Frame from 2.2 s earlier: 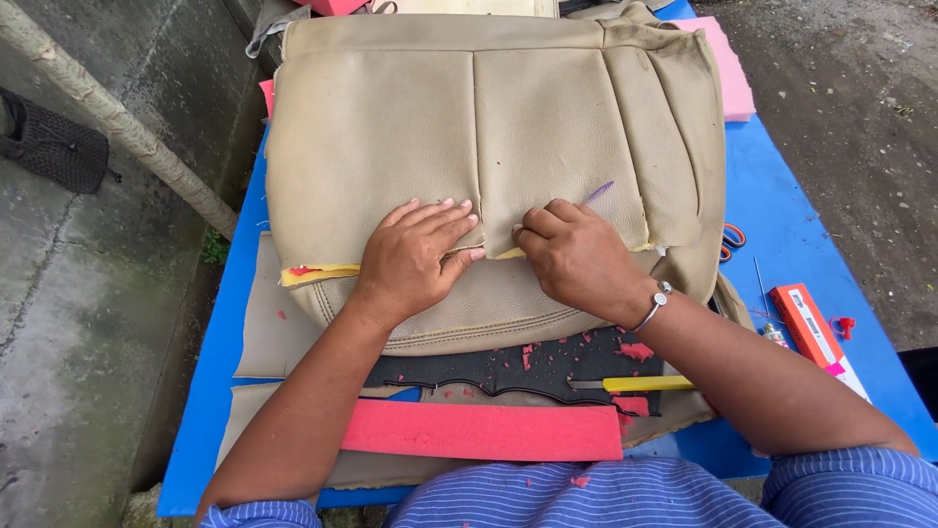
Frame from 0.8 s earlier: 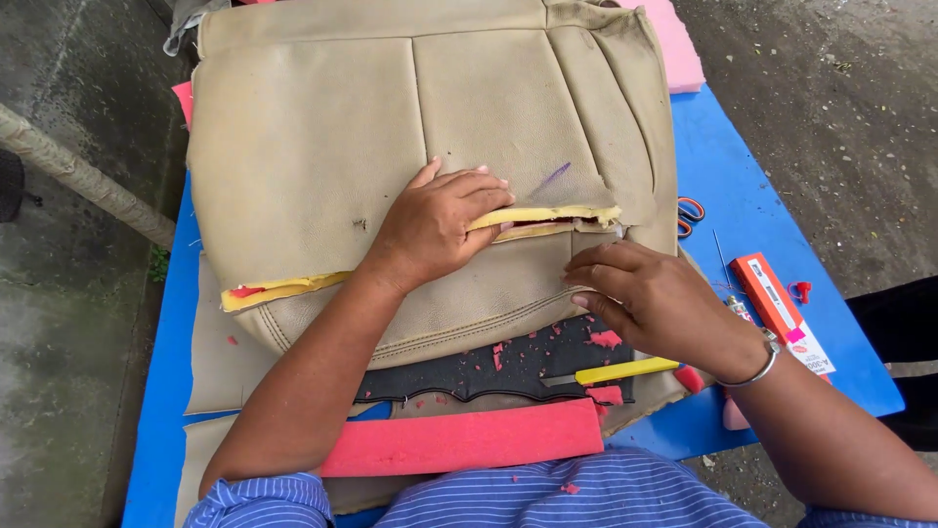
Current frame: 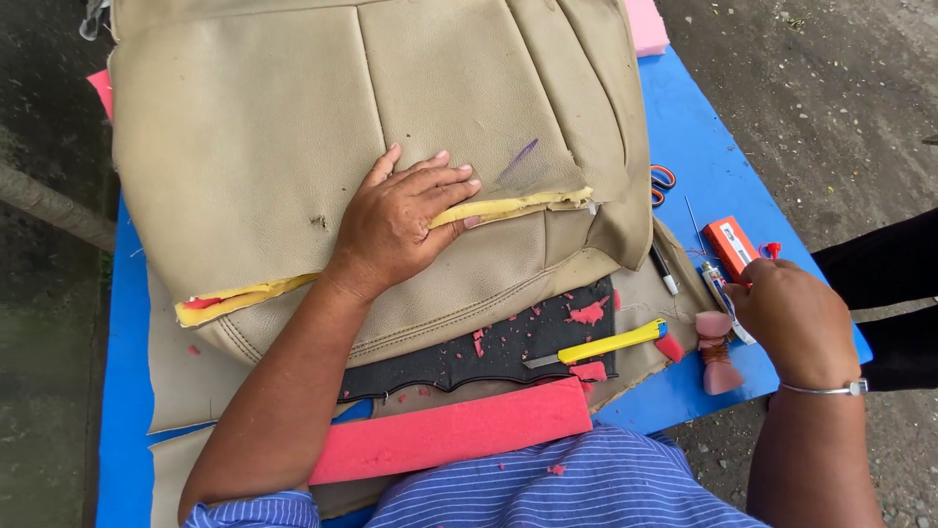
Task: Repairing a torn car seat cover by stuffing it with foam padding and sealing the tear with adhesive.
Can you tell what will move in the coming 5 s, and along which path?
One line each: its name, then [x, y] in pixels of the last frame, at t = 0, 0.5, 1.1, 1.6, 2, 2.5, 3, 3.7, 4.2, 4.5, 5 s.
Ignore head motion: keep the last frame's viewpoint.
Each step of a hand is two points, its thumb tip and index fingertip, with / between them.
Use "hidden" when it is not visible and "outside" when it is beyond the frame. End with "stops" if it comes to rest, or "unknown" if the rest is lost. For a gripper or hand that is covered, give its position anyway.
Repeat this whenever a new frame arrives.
Castol glue tube: [723, 295] [746, 266] [592, 206] [760, 103] [737, 117] [661, 114] [620, 146] [636, 157] [621, 167] [628, 169] [605, 190]
beige car seat cover: [381, 164] [378, 166] [396, 155] [396, 155] [396, 155] [392, 150] [391, 145] [393, 151] stops
left hand: [472, 222]/[478, 186] [475, 221]/[478, 184] [551, 231]/[554, 187] [570, 371]/[677, 315] [537, 231]/[557, 154] [523, 167]/[534, 131] [523, 175]/[532, 152] [525, 179]/[535, 158] [532, 185]/[544, 161] [524, 182]/[531, 167] [526, 175]/[531, 165]
right hand: [733, 290]/[755, 301] [732, 276]/[750, 260] [598, 221]/[581, 191] [728, 133]/[732, 90] [699, 134]/[712, 110] [651, 135]/[651, 122] [596, 165]/[606, 148] [598, 167]/[608, 158] [588, 172]/[596, 163] [594, 168]/[606, 156] [578, 188]/[587, 180]

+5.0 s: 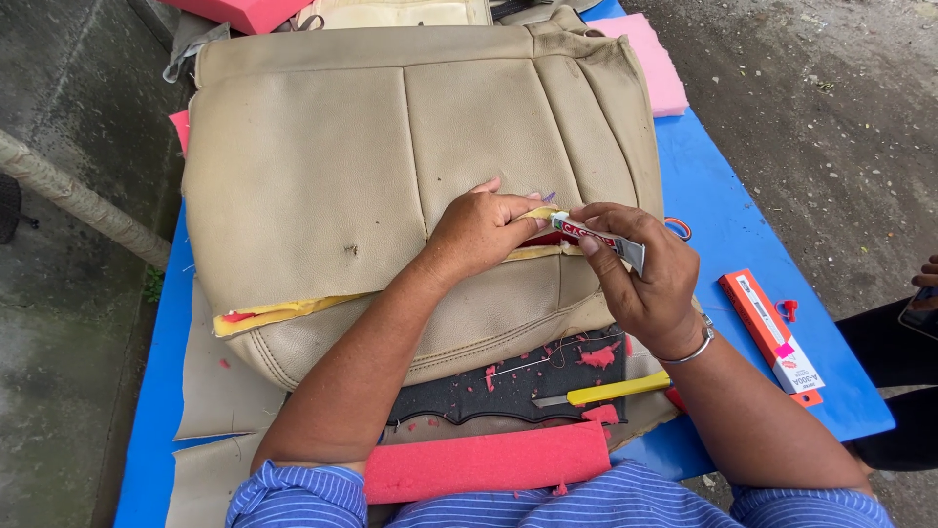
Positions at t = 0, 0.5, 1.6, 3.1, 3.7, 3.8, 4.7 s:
Castol glue tube: [595, 239] [626, 223] [713, 183] [697, 203] [566, 200] [563, 201] [573, 200]
red nozzle cap: [788, 309] [788, 309] hidden [651, 226] [522, 198] [517, 200] [507, 193]
left hand: [540, 219]/[546, 210] [540, 221]/[546, 209] [550, 267]/[559, 237] [553, 244]/[556, 210] [502, 206]/[515, 178] [513, 211]/[516, 184] [503, 194]/[500, 173]
right hand: [585, 234]/[594, 228] [616, 214]/[624, 209] [705, 189]/[725, 177] [645, 221]/[665, 209] [522, 208]/[536, 204] [521, 210]/[536, 207] [540, 205]/[544, 183]

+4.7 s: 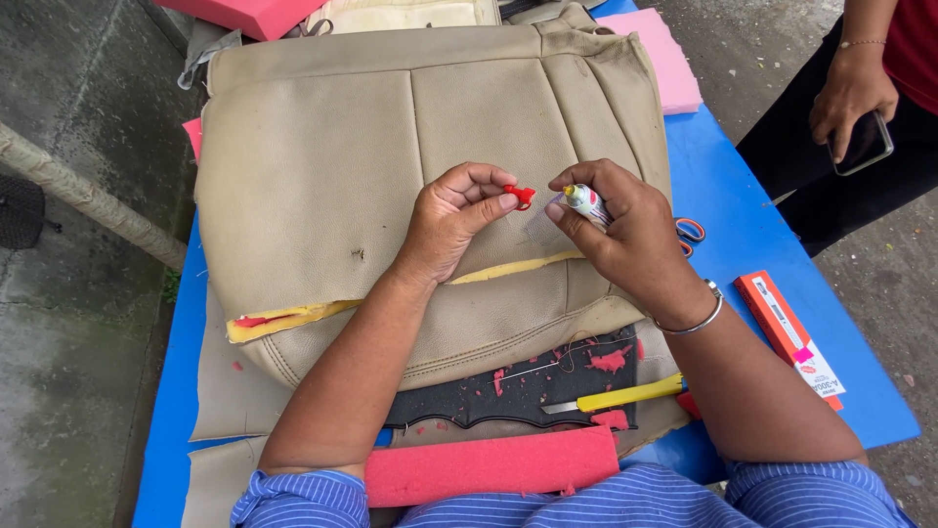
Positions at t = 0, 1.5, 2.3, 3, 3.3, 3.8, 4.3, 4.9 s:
Castol glue tube: [586, 204] [572, 212] [554, 207] [540, 218] [541, 217] [548, 214] [547, 211] [550, 219]
left hand: [515, 198]/[511, 177] [514, 197]/[511, 177] [512, 201]/[507, 183] [518, 209]/[510, 198] [523, 210]/[515, 203] [522, 210]/[517, 183] [522, 196]/[512, 188] [521, 196]/[520, 187]
right hand: [552, 210]/[556, 187] [554, 214]/[561, 200] [544, 212]/[553, 195] [533, 225]/[535, 206] [537, 226]/[539, 206] [537, 220]/[541, 198] [548, 205]/[545, 196] [537, 222]/[539, 211]

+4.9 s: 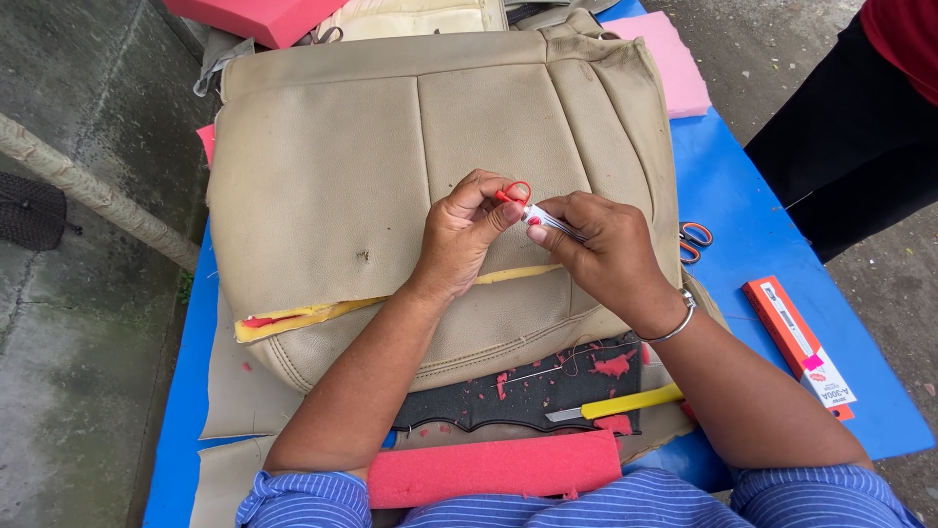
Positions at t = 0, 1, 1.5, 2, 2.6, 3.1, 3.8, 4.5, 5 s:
Castol glue tube: [551, 221] [549, 220] [542, 208] [535, 218] [556, 255] [535, 224] [534, 220] [553, 251] [536, 222]
left hand: [521, 199]/[521, 190] [509, 205]/[513, 189] [523, 220]/[522, 182] [523, 209]/[516, 198] [513, 221]/[528, 188] [521, 216]/[511, 202] [519, 214]/[513, 199] [498, 218]/[527, 192] [519, 209]/[519, 202]
right hand: [538, 225]/[540, 214] [529, 225]/[532, 206] [541, 213]/[544, 195] [533, 225]/[536, 209] [536, 240]/[525, 240] [526, 233]/[527, 212] [530, 232]/[535, 217] [528, 237]/[525, 231] [530, 231]/[532, 214]

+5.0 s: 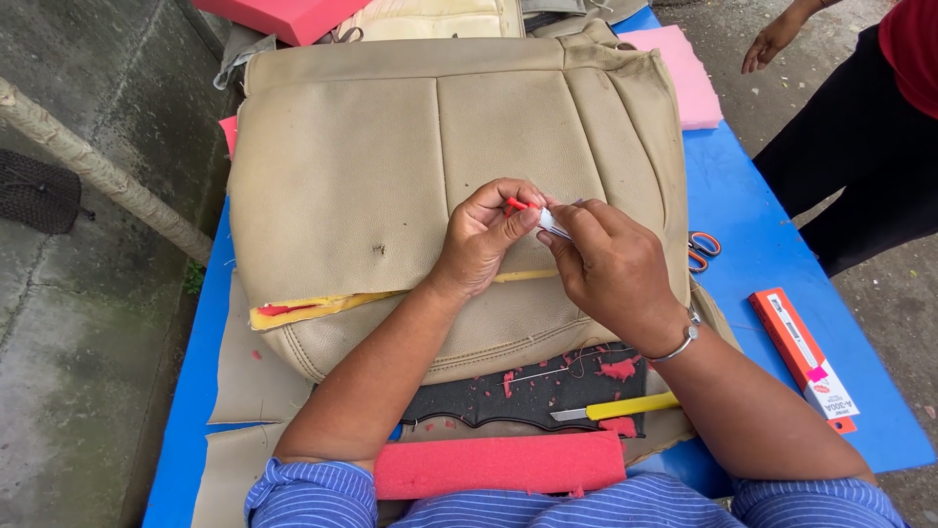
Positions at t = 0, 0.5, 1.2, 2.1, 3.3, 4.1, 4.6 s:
Castol glue tube: [554, 223] [568, 259] [566, 219] [552, 216] [558, 203] [647, 192] [629, 217]
red nozzle cap: [517, 204] [522, 213] [528, 192] [528, 188] [508, 167] [584, 201] [581, 224]
left hand: [538, 210]/[537, 202] [536, 222]/[536, 216] [531, 199]/[517, 177] [530, 193]/[536, 185] [502, 170]/[515, 169] [547, 277]/[565, 241] [547, 241]/[545, 237]
right hand: [547, 232]/[551, 214] [546, 244]/[539, 245] [556, 224]/[556, 199] [543, 224]/[553, 200] [570, 224]/[559, 186] [645, 177]/[630, 182] [613, 208]/[607, 207]

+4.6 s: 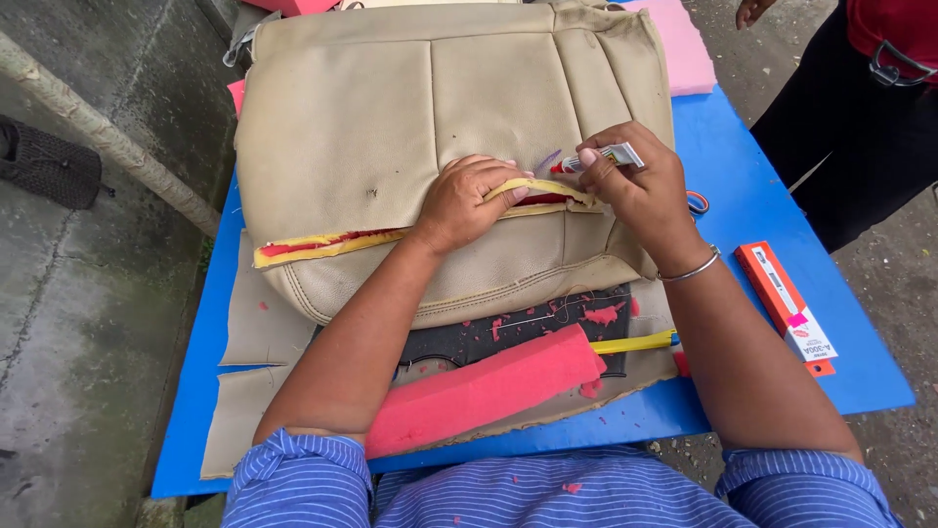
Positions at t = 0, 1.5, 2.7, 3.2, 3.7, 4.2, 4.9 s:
Castol glue tube: [601, 158] [584, 167] [623, 154] [622, 151] [601, 167] [587, 166] [531, 189]
red nozzle cap: [557, 167] [539, 141] [576, 140] [577, 132] [562, 144] [546, 142] [488, 159]
left hand: [527, 187]/[527, 185] [524, 178]/[536, 151] [521, 174]/[537, 154] [518, 174]/[537, 155] [522, 176]/[539, 160] [495, 207]/[506, 157] [491, 177]/[510, 166]
right hand: [586, 149]/[582, 151] [553, 160]/[558, 148] [600, 142]/[605, 140] [597, 136]/[603, 137] [571, 155]/[581, 154] [558, 155]/[564, 151] [504, 176]/[506, 172]

